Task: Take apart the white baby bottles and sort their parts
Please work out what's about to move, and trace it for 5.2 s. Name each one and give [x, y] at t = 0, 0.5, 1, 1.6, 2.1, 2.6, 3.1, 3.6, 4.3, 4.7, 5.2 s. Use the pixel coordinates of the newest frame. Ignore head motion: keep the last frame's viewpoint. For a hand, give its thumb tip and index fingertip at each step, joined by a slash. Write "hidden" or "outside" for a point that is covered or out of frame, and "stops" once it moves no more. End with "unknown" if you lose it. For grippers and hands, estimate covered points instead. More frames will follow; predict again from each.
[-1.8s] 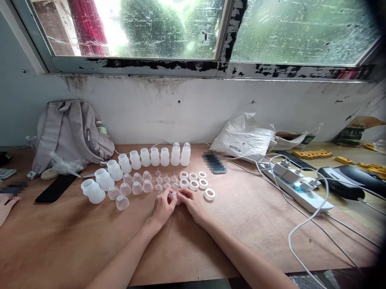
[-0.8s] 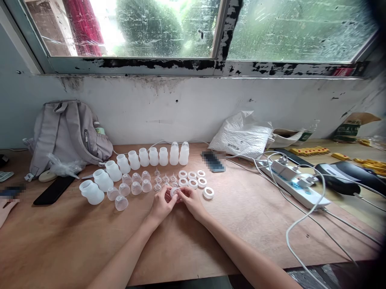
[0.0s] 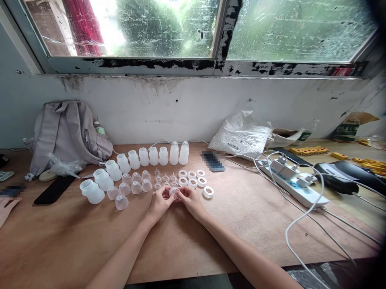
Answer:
clear silicone nipple: [173, 192] [176, 192] [177, 196] [174, 194] [175, 196] [173, 191] [173, 192] [153, 180] [148, 178] [160, 183] [162, 185]
white screw ring: [174, 193] [178, 193] [180, 195] [178, 195] [180, 195] [177, 190] [176, 192] [157, 178] [151, 177] [165, 182] [168, 187]
white baby bottle body: [163, 156] [163, 156] [163, 156] [163, 156] [163, 156] [163, 156] [163, 156] [163, 156] [168, 163] [183, 196] [179, 193]
left hand: [175, 195]/[174, 190] [177, 196]/[177, 189] [179, 200]/[179, 197] [175, 190]/[177, 191] [176, 193]/[175, 194] [172, 188]/[171, 189] [174, 192]/[175, 188] [154, 178]/[156, 176] [147, 179]/[149, 176] [161, 182]/[162, 181] [166, 185]/[166, 185]
right hand: [176, 191]/[175, 192] [177, 191]/[181, 192] [180, 194]/[183, 195] [178, 192]/[181, 191] [178, 193]/[180, 190] [179, 195]/[178, 184] [177, 197]/[176, 187] [170, 169]/[169, 162] [174, 161]/[174, 159] [181, 192]/[181, 179] [179, 201]/[177, 184]

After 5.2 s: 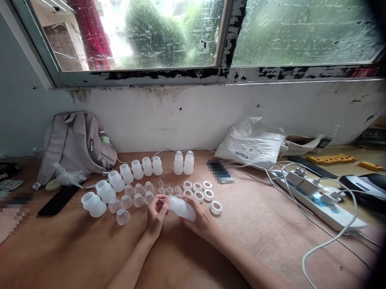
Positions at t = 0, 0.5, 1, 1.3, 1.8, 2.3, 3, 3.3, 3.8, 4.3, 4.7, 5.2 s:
clear silicone nipple: [165, 201] [168, 200] [168, 199] [168, 197] [168, 202] [168, 203] [164, 194] [169, 184] [172, 191] [165, 199] [167, 200] [171, 205]
white screw ring: [171, 202] [174, 203] [173, 201] [174, 200] [174, 206] [174, 206] [169, 196] [174, 186] [177, 192] [172, 199] [174, 199] [178, 206]
white baby bottle body: [183, 210] [187, 209] [187, 208] [186, 207] [190, 219] [190, 221] [185, 203] [188, 195] [192, 197] [188, 200] [191, 200] [195, 207]
clear dome cap: [149, 197] [149, 197] [149, 197] hidden hidden hidden hidden [149, 196] [160, 191] [164, 199] [166, 200] [171, 205]
left hand: [169, 201]/[169, 200] [170, 201]/[170, 201] [168, 202]/[167, 190] [170, 201]/[166, 189] [174, 208]/[170, 197] [174, 210]/[170, 196] [159, 197]/[158, 187] [153, 194]/[150, 188] [156, 195]/[154, 185] [163, 202]/[160, 189] [168, 199]/[169, 193] [176, 210]/[173, 200]
right hand: [184, 218]/[181, 199] [186, 215]/[183, 198] [187, 217]/[184, 198] [186, 216]/[183, 198] [188, 212]/[180, 216] [188, 207]/[176, 218] [191, 202]/[187, 196] [196, 196]/[191, 193] [200, 194]/[196, 193] [196, 198]/[192, 195] [196, 196]/[194, 195] [201, 202]/[199, 201]

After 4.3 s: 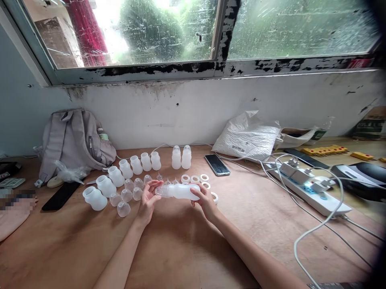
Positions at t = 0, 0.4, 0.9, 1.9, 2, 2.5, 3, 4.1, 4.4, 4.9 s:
clear silicone nipple: [163, 190] [165, 191] [168, 196] [166, 155] [165, 149] stops
white screw ring: [169, 190] [171, 191] [175, 196] [168, 161] [167, 154] stops
white baby bottle body: [185, 191] [187, 191] [192, 198] [171, 174] [168, 165] [168, 161] stops
clear dome cap: [162, 190] [164, 191] [168, 196] [166, 155] [165, 148] stops
clear dome cap: [138, 193] [138, 193] [138, 193] [138, 193] [138, 193] [138, 193] [138, 193] [158, 190] [177, 186] [155, 188]
left hand: [161, 193]/[158, 182] [165, 191]/[167, 186] [173, 200]/[171, 191] [174, 157]/[171, 152] [172, 150]/[169, 145] [172, 151]/[170, 147] [172, 153]/[168, 140] [155, 190]/[157, 184] [173, 183]/[174, 186] [160, 186]/[159, 184]
right hand: [192, 188]/[189, 187] [193, 187]/[191, 186] [197, 192]/[196, 192] [188, 196]/[189, 185] [190, 195]/[189, 187] [187, 198]/[185, 195] [185, 199]/[183, 196] [180, 195]/[178, 193] [192, 190]/[190, 185] [196, 185]/[195, 180]

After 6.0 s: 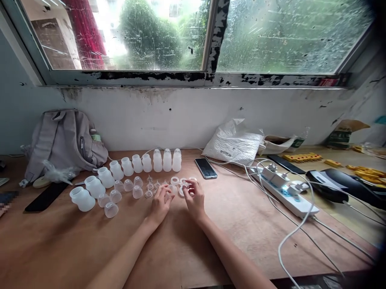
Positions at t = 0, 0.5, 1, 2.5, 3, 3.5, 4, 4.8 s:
white screw ring: [173, 190] [172, 191] [163, 188] [169, 205] [169, 200] [172, 198] stops
left hand: [172, 195]/[172, 194] [172, 196]/[169, 188] [165, 192]/[163, 182] [170, 200]/[170, 201] [165, 190]/[167, 193] [170, 195]/[171, 195] [169, 196]/[170, 194] [169, 198]/[170, 191]
right hand: [185, 187]/[184, 181] [178, 192]/[176, 189] [177, 197]/[177, 194] [177, 198]/[173, 196] [168, 199]/[168, 197] [172, 193]/[172, 196] [171, 194]/[171, 195] [170, 196]/[167, 190]

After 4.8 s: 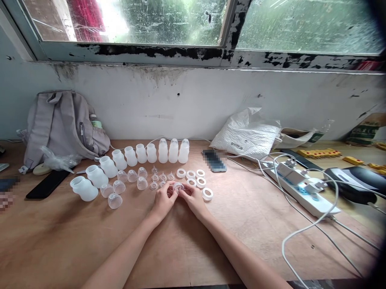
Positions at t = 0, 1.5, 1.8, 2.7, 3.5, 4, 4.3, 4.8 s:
clear silicone nipple: [178, 188] [177, 189] [177, 189] [178, 190] [177, 191] [174, 190] [171, 192] [174, 190]
right hand: [178, 190]/[175, 183] [180, 191]/[176, 187] [179, 187]/[176, 188] [178, 187]/[182, 192] [180, 186]/[183, 191] [181, 188]/[178, 189] [177, 190]/[177, 185] [176, 189]/[171, 193]

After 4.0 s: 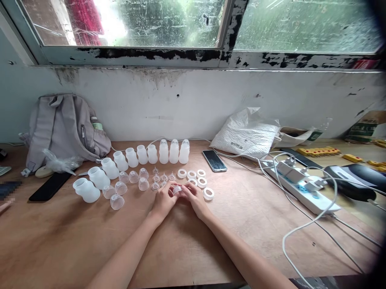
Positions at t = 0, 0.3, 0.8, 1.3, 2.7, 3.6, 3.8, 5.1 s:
white screw ring: [177, 190] [175, 191] [176, 192] [178, 192] [185, 182] [181, 194] [181, 195] [182, 191]
clear silicone nipple: [176, 190] [172, 192] [175, 190] [177, 188] [186, 179] [187, 190] [187, 191] [187, 186]
white baby bottle body: [153, 153] [153, 153] [153, 153] [153, 153] [169, 198] [166, 210] [166, 211] [173, 207]
left hand: [178, 193]/[178, 187] [178, 192]/[177, 186] [177, 192]/[177, 191] [173, 196]/[176, 182] [172, 193]/[165, 181] [166, 198]/[182, 214] [166, 198]/[181, 214] [179, 205]/[180, 208]
right hand: [182, 188]/[179, 189] [179, 190]/[178, 186] [177, 190]/[172, 194] [179, 193]/[180, 185] [186, 185]/[184, 181] [187, 200]/[179, 186] [186, 201]/[180, 189] [185, 191]/[179, 183]

